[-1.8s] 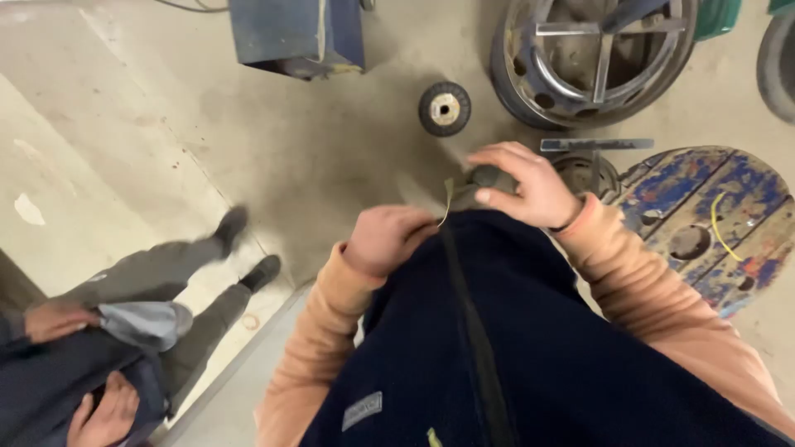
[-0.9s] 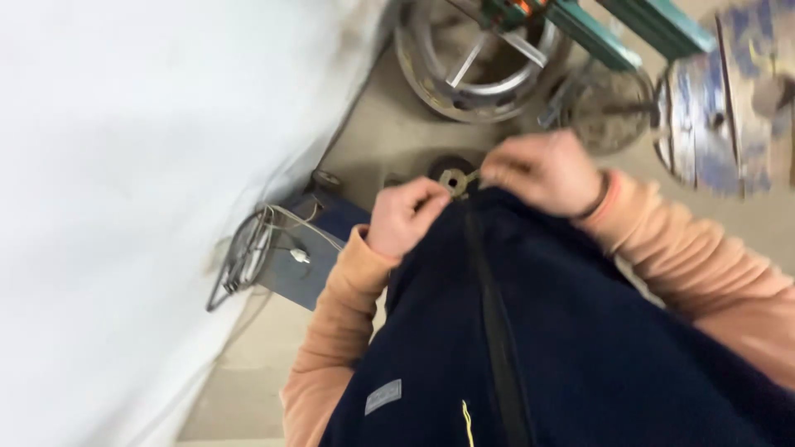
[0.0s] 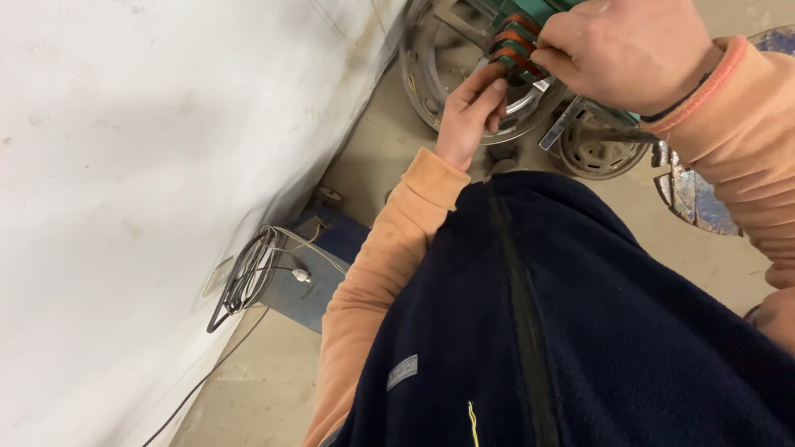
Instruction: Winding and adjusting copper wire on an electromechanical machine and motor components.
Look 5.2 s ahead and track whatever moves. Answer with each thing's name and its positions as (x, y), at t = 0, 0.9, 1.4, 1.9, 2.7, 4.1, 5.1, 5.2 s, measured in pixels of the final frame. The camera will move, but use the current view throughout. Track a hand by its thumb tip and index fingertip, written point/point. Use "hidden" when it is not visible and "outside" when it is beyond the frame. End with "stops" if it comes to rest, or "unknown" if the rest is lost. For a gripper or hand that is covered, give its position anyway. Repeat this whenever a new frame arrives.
short yellow tie string: (527, 57) hidden hidden (512, 74) (521, 78) (513, 89) (513, 57) (507, 57)
left hand: (499, 83)/(509, 69) (502, 78)/(513, 68) (508, 65)/(516, 66) (486, 94)/(499, 93) (516, 84)/(523, 71) (519, 82)/(532, 72) (503, 73)/(499, 47) (511, 66)/(502, 22)
right hand: (537, 58)/(560, 51) (526, 56)/(545, 39) (531, 54)/(537, 44) (555, 43)/(574, 34) (558, 59)/(558, 32) (544, 71)/(562, 60) (570, 35)/(590, 41) (560, 61)/(584, 59)

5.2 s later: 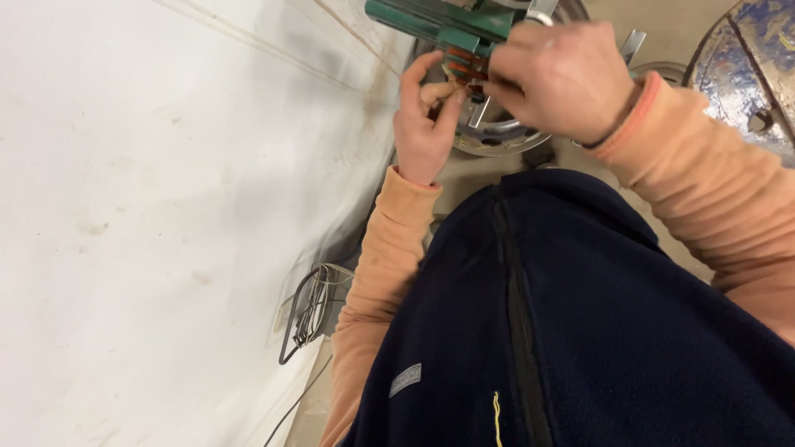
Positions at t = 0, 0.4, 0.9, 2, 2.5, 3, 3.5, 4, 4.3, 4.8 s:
short yellow tie string: (497, 420) (497, 420) (497, 420) hidden hidden hidden hidden hidden hidden (613, 430)
left hand: (457, 94)/(438, 60) (457, 106)/(468, 85) (459, 105)/(460, 94) unknown
right hand: (491, 81)/(512, 73) (474, 103)/(487, 92) (479, 95)/(485, 82) (452, 105)/(461, 89) (457, 65)/(462, 54) (590, 160)/(596, 145) (525, 283)/(529, 275) (582, 368)/(585, 353) (608, 402)/(612, 385) (577, 370)/(585, 349)

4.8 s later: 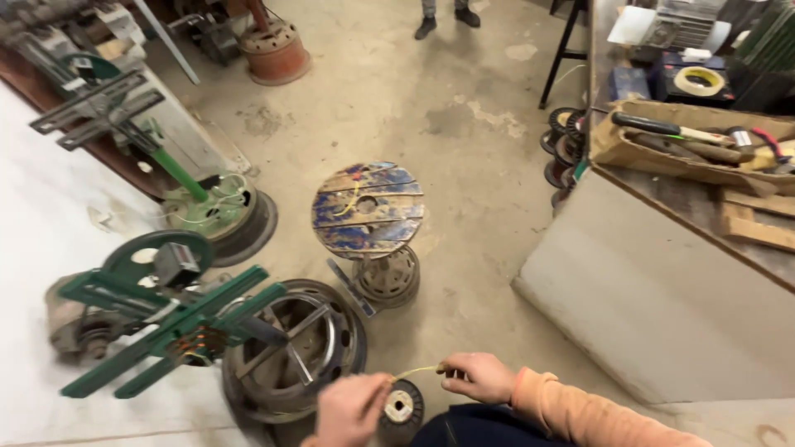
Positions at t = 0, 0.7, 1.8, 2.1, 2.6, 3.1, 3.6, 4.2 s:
short yellow tie string: (415, 370) outside (322, 421) (308, 417) (310, 341) (321, 287) (282, 329) (236, 369)
left hand: (388, 388)/(387, 380) outside (333, 444)/(336, 443) (307, 431)/(318, 442) (307, 375)/(317, 383) (339, 328)/(349, 326) (319, 361)/(324, 346) (289, 391)/(286, 374)
right hand: (448, 387)/(442, 374) (358, 439)/(362, 437) (378, 404)/(377, 407) (370, 406)/(370, 419) (367, 335)/(370, 346) (353, 253)/(357, 257) (345, 319)/(344, 320) (319, 344)/(320, 345)

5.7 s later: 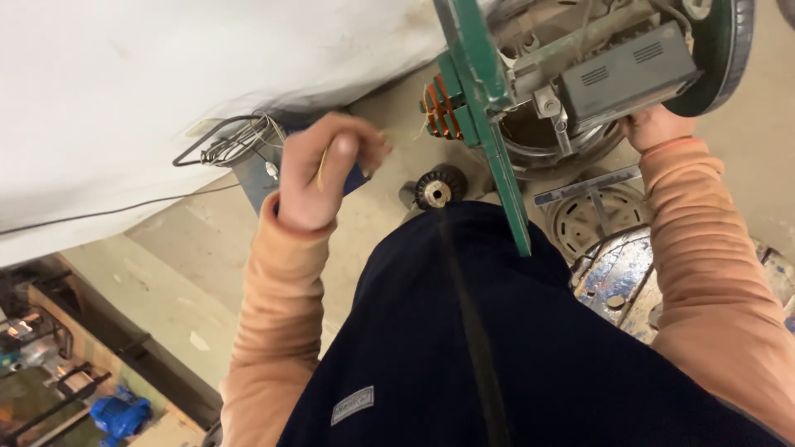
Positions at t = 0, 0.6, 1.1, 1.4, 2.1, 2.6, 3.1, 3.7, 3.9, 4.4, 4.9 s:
short yellow tie string: (324, 164) (347, 134) (354, 132) (352, 143) (368, 133) (387, 129) (389, 124) (391, 120) (393, 120) (391, 116) (393, 102)
thin copper wire: hidden hidden hidden hidden (719, 139) (547, 217) (436, 124) (426, 114) (428, 116) (421, 116) (423, 122)
left hand: (353, 135)/(374, 140) (369, 108)/(393, 116) (381, 109)/(399, 122) (381, 114)/(400, 125) (390, 113)/(409, 121) (407, 114)/(425, 122) (416, 113)/(435, 123) (407, 105)/(427, 119) (409, 106)/(429, 118) (405, 104)/(427, 117) (407, 89)/(430, 105)
right hand: (621, 109)/(624, 95) (639, 131)/(639, 127) (626, 113)/(616, 111) (609, 111)/(603, 111) (690, 170)/(704, 167) (567, 258)/(583, 248) (471, 137)/(464, 132) (450, 109)/(452, 111) (451, 116)/(449, 117) (442, 114)/(434, 108) (446, 127)/(435, 117)

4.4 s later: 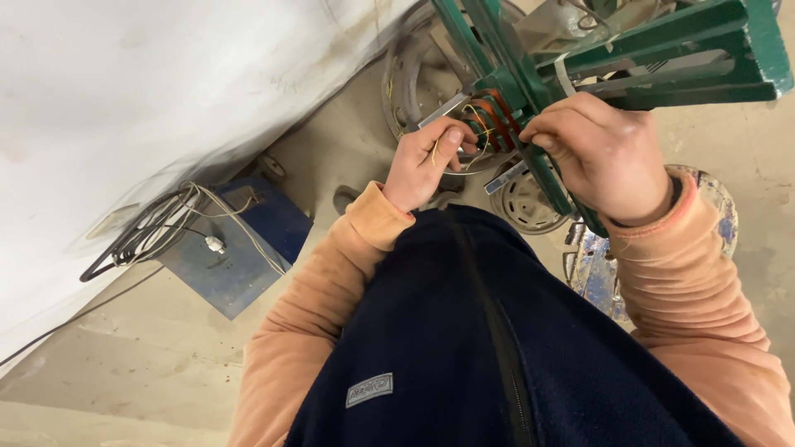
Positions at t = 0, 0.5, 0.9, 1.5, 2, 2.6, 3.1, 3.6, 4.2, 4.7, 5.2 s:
short yellow tie string: (436, 148) (445, 133) (443, 133) (442, 135) (447, 130) (452, 133) (483, 120) (514, 106) (489, 107) (493, 106) (499, 107)
thin copper wire: (514, 139) (516, 144) (516, 152) (522, 163) (526, 173) (528, 175) hidden hidden hidden hidden hidden
left hand: (457, 132)/(471, 139) (468, 116)/(479, 127) (470, 115)/(481, 124) (473, 118)/(483, 122) (481, 123)/(485, 117) (483, 125)/(490, 114) (505, 137)/(511, 118) (495, 129)/(497, 118) (479, 106)/(482, 100) (477, 110)/(476, 105) (487, 115)/(486, 115)
right hand: (538, 132)/(533, 128) (541, 143)/(536, 136) (539, 151)/(536, 143) (545, 165)/(543, 156) (546, 177)/(542, 166) (563, 170)/(547, 165) (559, 184)/(555, 173) (749, 273)/(729, 282) outside outside (768, 361)/(778, 355)

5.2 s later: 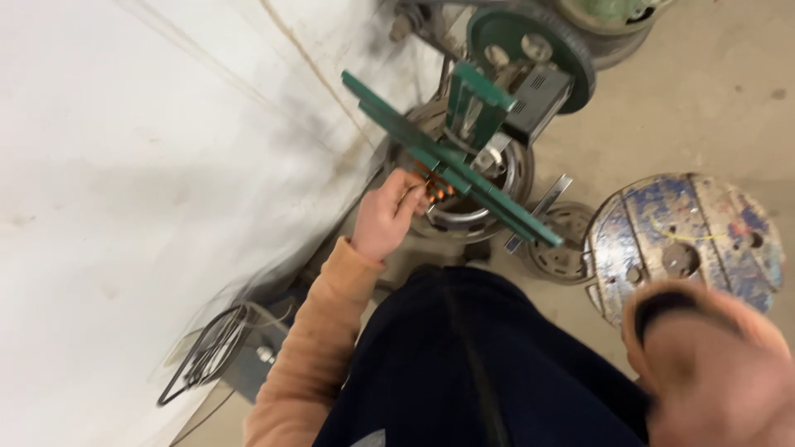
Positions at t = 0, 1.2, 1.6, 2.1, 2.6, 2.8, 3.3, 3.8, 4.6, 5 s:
short yellow tie string: (429, 180) (413, 194) (420, 183) (425, 185) (429, 186) (423, 178) (419, 182) (422, 191) (427, 186) (434, 184)
left hand: (421, 188)/(422, 188) (409, 210)/(412, 207) (408, 185)/(419, 188) (429, 194)/(432, 185) (422, 190)/(425, 185) (422, 184)/(420, 177) (415, 188)/(412, 181) (418, 190)/(413, 185) (415, 211)/(414, 203) (414, 198)/(416, 191)
right hand: (675, 320)/(675, 311) (435, 176)/(456, 174) (434, 179)/(452, 174) (431, 188)/(435, 176) (440, 192)/(443, 184) (432, 196)/(438, 189) (424, 185)/(438, 179) (432, 192)/(439, 181) (456, 167)/(467, 174) (460, 165)/(470, 174)

